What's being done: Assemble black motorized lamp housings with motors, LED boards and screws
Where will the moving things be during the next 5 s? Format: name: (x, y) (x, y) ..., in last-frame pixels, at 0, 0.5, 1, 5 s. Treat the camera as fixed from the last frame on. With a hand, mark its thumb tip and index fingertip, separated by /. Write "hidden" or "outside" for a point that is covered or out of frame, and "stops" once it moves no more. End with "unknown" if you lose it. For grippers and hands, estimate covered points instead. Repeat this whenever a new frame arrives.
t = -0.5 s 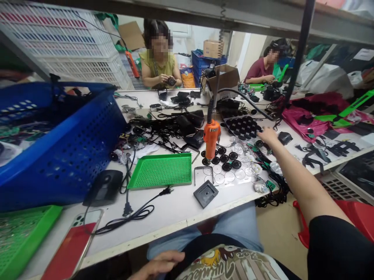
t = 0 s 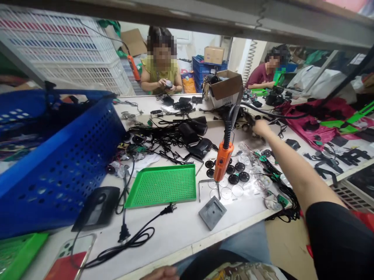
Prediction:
sheet of black round parts: (250, 124) (258, 122) (248, 135) (250, 137)
right hand: (250, 126)/(252, 122) (255, 124)/(259, 118) (236, 149)/(237, 141) (238, 165)/(240, 155)

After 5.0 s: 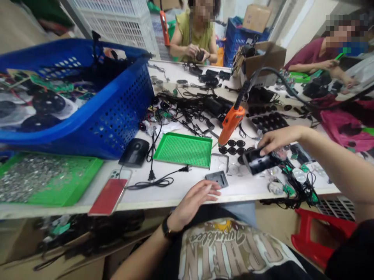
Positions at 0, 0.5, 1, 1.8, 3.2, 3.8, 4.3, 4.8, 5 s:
black half-shell housing: (261, 160) (210, 211) (203, 195) (196, 188) (226, 200) (205, 206) (202, 201) (185, 189) (187, 186)
wired motor with clear faceted lens: (275, 187) (275, 187) (277, 190) hidden (320, 164) (242, 177) (235, 176) (220, 183) (219, 180)
left hand: (210, 187)/(217, 186) (209, 213)/(221, 202) (202, 193)/(206, 177) (192, 178)/(189, 171) (227, 183)/(232, 181) (210, 187)/(214, 186) (205, 184)/(207, 183) (185, 179)/(181, 171) (184, 176)/(179, 165)
right hand: (255, 149)/(259, 141) (258, 170)/(258, 165) (279, 192)/(280, 187) unknown

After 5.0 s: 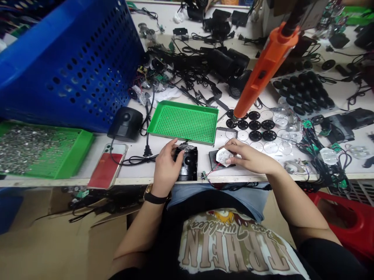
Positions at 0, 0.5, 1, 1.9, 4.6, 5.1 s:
orange electric screwdriver: (265, 70) (265, 70) (265, 70) (265, 70) (288, 99) (264, 85)
black perforated disc: hidden hidden hidden hidden (46, 146) (114, 147)
left hand: (183, 151)/(177, 139) (232, 182)/(235, 170) (275, 148)/(272, 146) (276, 147)/(272, 150) (64, 140)/(64, 137) (196, 110)/(193, 114)
right hand: (226, 161)/(220, 157) (264, 153)/(257, 140) (274, 156)/(270, 153) (305, 120)/(299, 125) (248, 122)/(251, 122) (228, 104)/(234, 97)

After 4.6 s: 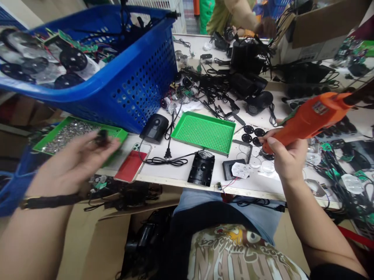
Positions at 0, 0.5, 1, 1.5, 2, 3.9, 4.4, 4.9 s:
orange electric screwdriver: (307, 121) (284, 106) (250, 103) (246, 107) (249, 108) (296, 166) (309, 126) (282, 83)
black perforated disc: (102, 138) (148, 145) (187, 151) (196, 159) (205, 162) (243, 168) (239, 166) (239, 166)
left hand: (113, 135)/(115, 133) (218, 122)/(214, 125) (192, 155)/(189, 147) (201, 164)/(196, 151) (209, 169)/(204, 155) (245, 173)/(244, 162) (244, 179)/(235, 153) (204, 167)/(198, 155)
right hand: (267, 137)/(270, 137) (250, 120)/(255, 114) (223, 111)/(227, 113) (220, 114)/(225, 112) (224, 113)/(229, 106) (254, 157)/(259, 151) (277, 128)/(285, 123) (246, 182)/(248, 182)

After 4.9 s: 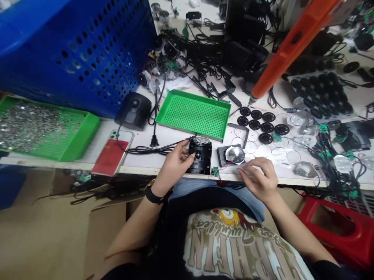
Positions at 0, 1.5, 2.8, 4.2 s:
black half-shell housing: (200, 156) (210, 167) (212, 172) (211, 170)
wired motor with clear faceted lens: (235, 155) (223, 174) (214, 164) (212, 162)
left hand: (196, 155)/(189, 142) (207, 159)/(207, 153) (200, 152)/(212, 146) (204, 152)/(210, 152)
right hand: (242, 169)/(244, 169) (236, 171)/(236, 173) (225, 160)/(226, 163) (220, 156)/(221, 161)

